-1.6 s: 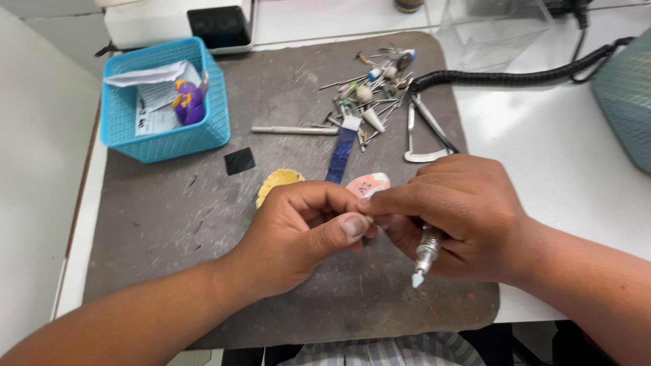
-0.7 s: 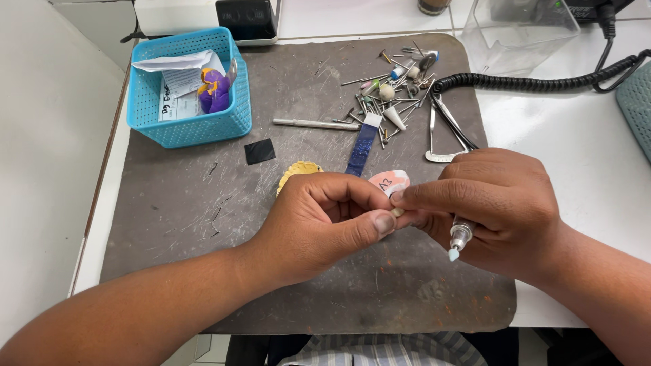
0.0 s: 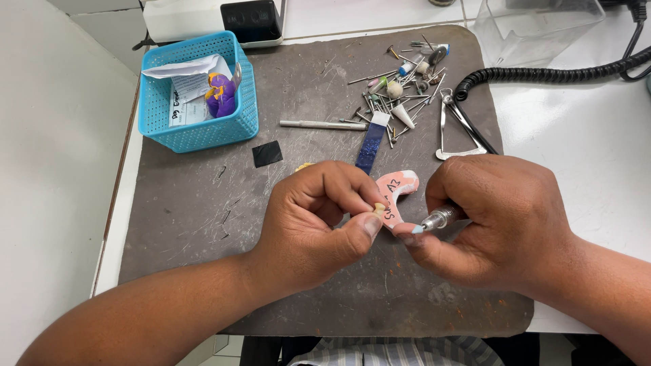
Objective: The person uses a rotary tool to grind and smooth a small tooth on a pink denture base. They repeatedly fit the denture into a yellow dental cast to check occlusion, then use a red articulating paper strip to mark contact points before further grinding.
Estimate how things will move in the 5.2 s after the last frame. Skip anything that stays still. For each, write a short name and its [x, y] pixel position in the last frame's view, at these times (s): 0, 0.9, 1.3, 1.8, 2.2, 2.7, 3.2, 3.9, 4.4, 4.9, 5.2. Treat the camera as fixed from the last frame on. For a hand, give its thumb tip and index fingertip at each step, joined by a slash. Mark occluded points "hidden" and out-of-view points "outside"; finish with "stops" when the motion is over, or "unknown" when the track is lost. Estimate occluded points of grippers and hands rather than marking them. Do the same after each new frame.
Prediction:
black and silver rotary handpiece: [442, 217] [440, 220] [438, 227] [436, 230] [434, 227] [426, 225] [430, 219] [423, 220] [422, 219] [433, 215] [428, 214]
small ivory artificial tooth: [379, 210] [399, 234] [398, 249] [401, 255] [401, 248] [393, 243] [399, 240] [390, 237] [389, 238] [401, 227] [397, 229]
left hand: [374, 223]/[361, 216] [385, 248]/[380, 236] [388, 263]/[384, 246] [386, 267]/[382, 256] [387, 258]/[384, 247] [380, 253]/[377, 239] [386, 248]/[383, 235] [379, 243]/[375, 233] [379, 243]/[375, 233] [390, 232]/[389, 226] [383, 235]/[384, 227]
right hand: [403, 232]/[451, 215] [395, 258]/[456, 221] [390, 269]/[457, 228] [392, 270]/[456, 228] [390, 264]/[449, 222] [387, 264]/[453, 222] [388, 260]/[447, 219] [383, 254]/[454, 220] [381, 253]/[452, 219] [391, 238]/[452, 212] [390, 242]/[446, 209]

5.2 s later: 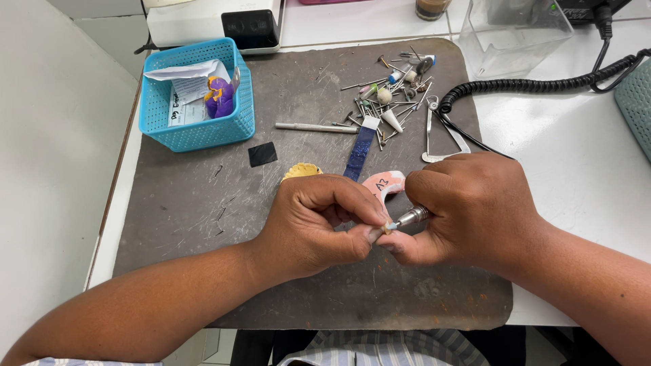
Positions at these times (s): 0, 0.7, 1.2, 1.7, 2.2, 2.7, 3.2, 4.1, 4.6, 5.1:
black and silver rotary handpiece: [416, 215] [418, 216] [419, 217] [419, 217] [417, 216] [417, 217] [414, 216] [423, 145] [480, 152] [480, 152]
small ivory artificial tooth: [387, 229] [389, 232] [389, 233] [390, 234] [389, 236] [389, 236] [385, 234] [330, 161] [368, 187] [388, 168]
yellow dental cast: [302, 171] [302, 171] [302, 171] [302, 171] [302, 171] [302, 171] [302, 171] [302, 171] [302, 171] [314, 185]
left hand: [373, 235]/[374, 227] [376, 236]/[374, 230] [377, 238]/[373, 229] [378, 239]/[377, 230] [376, 240]/[374, 231] [377, 240]/[375, 232] [371, 237]/[370, 231] [324, 171]/[313, 159] [360, 199]/[350, 185] [327, 165]/[326, 127]
right hand: [379, 241]/[433, 210] [376, 243]/[435, 214] [378, 249]/[439, 216] [377, 246]/[440, 215] [374, 251]/[435, 212] [376, 253]/[437, 215] [374, 250]/[436, 216] [417, 159]/[417, 137] [382, 203]/[369, 178] [430, 123]/[433, 112]

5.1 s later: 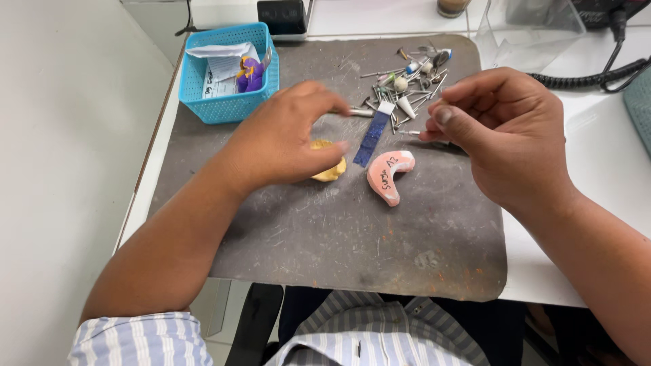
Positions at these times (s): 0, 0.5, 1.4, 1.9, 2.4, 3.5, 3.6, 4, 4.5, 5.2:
small ivory artificial tooth: [399, 153] [420, 137] hidden hidden hidden hidden hidden hidden hidden hidden
yellow dental cast: [329, 165] [373, 149] [381, 174] [386, 181] [394, 183] [365, 133] [365, 132] [364, 128] [381, 149] [384, 159]
pink dental cast: [384, 175] [384, 175] [384, 175] [384, 175] [384, 175] [384, 175] [386, 178] [418, 147] [397, 148] [393, 171]
left hand: [342, 149]/[344, 114] [366, 147]/[368, 126] [377, 161]/[377, 148] [390, 208]/[398, 167] [366, 144]/[404, 156] [315, 101]/[365, 105] [320, 102]/[369, 99] [324, 105]/[373, 92] [358, 153]/[397, 115] [413, 229]/[397, 131]
right hand: [442, 112]/[445, 102] [423, 146]/[424, 128] [392, 170]/[397, 145] [398, 202]/[419, 187] [407, 177]/[427, 157] [399, 227]/[403, 157] [393, 228]/[393, 156] [417, 195]/[442, 127] [393, 212]/[435, 125] [390, 219]/[422, 168]

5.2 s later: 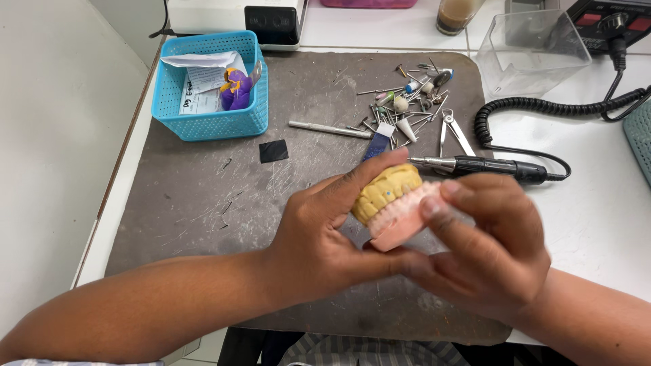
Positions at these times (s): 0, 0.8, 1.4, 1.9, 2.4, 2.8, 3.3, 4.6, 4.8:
small ivory artificial tooth: hidden hidden hidden hidden [407, 247] hidden hidden [412, 179] [413, 178]
yellow dental cast: [386, 190] [390, 236] [385, 216] [391, 211] [397, 234] [379, 203] [390, 201] [391, 189] [392, 191]
pink dental cast: [405, 219] [395, 269] [394, 253] [397, 247] [402, 267] [384, 235] [382, 231] hidden hidden
left hand: [415, 264]/[398, 158] [390, 289]/[422, 212] [401, 284]/[405, 191] [404, 280]/[404, 182] [403, 286]/[415, 212] [398, 259]/[393, 173] [405, 237]/[400, 167] [397, 214]/[404, 159] [393, 220]/[397, 165]
right hand: [387, 246]/[425, 198] [409, 264]/[436, 239] [417, 239]/[436, 230] [408, 248]/[443, 220] [404, 285]/[466, 246] [414, 246]/[442, 194] [408, 242]/[424, 184] [413, 191]/[426, 177] [411, 189]/[422, 177]

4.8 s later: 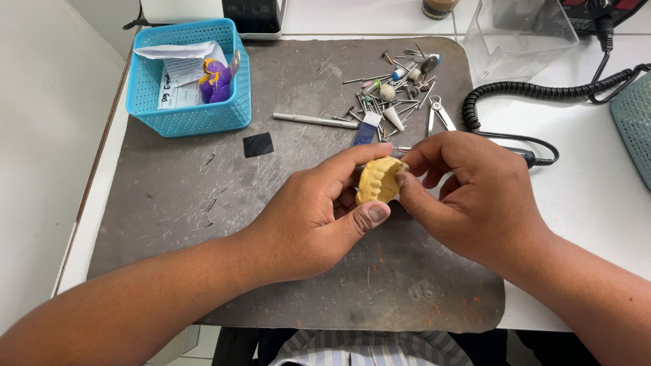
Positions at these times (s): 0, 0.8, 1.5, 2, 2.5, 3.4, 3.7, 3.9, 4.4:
small ivory artificial tooth: [403, 168] [418, 171] [434, 175] stops
yellow dental cast: [381, 182] [354, 133] [378, 156] [382, 156] [378, 164] [391, 186] [391, 185] [391, 193] [395, 197]
pink dental cast: hidden [373, 201] [405, 175] [403, 176] [397, 185] [388, 220] [389, 218] [388, 225] [399, 230]
left hand: [383, 211]/[386, 155] [360, 167]/[351, 103] [358, 176]/[380, 125] [367, 179]/[387, 126] [394, 230]/[388, 129] [406, 252]/[397, 155] [410, 258]/[395, 156] [408, 268]/[402, 164] [381, 243]/[401, 171]
right hand: [401, 179]/[412, 167] [373, 239]/[374, 181] [390, 206]/[429, 154] [387, 204]/[418, 161] [386, 225]/[408, 188] [402, 234]/[410, 205] [403, 226]/[413, 199] [400, 239]/[416, 202] [397, 243]/[426, 167]

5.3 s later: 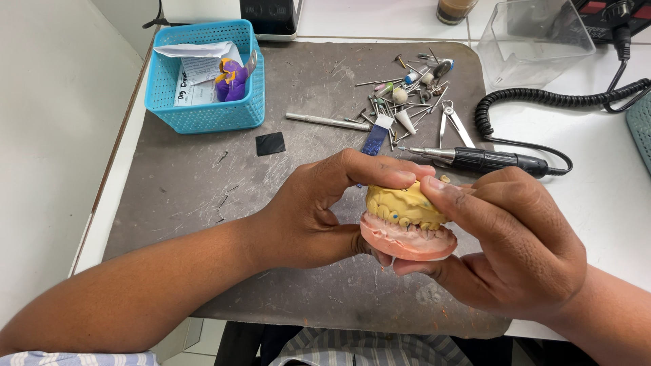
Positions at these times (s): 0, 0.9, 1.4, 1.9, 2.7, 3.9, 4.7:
yellow dental cast: [406, 204] [401, 201] [401, 200] [400, 183] [352, 135] [383, 190] [390, 191]
pink dental cast: [407, 239] [403, 234] [403, 234] [400, 219] [383, 225] [383, 225] hidden
left hand: [394, 244]/[398, 189] [391, 242]/[391, 186] [389, 242]/[390, 186] [390, 243]/[382, 167] [321, 125]/[356, 108] [369, 185]/[402, 163] [356, 159]/[397, 171]
right hand: [398, 258]/[431, 181] [397, 261]/[423, 180] [395, 260]/[422, 180] [408, 232]/[439, 205] [451, 185]/[437, 171] [414, 198]/[408, 180] [434, 181]/[442, 161]

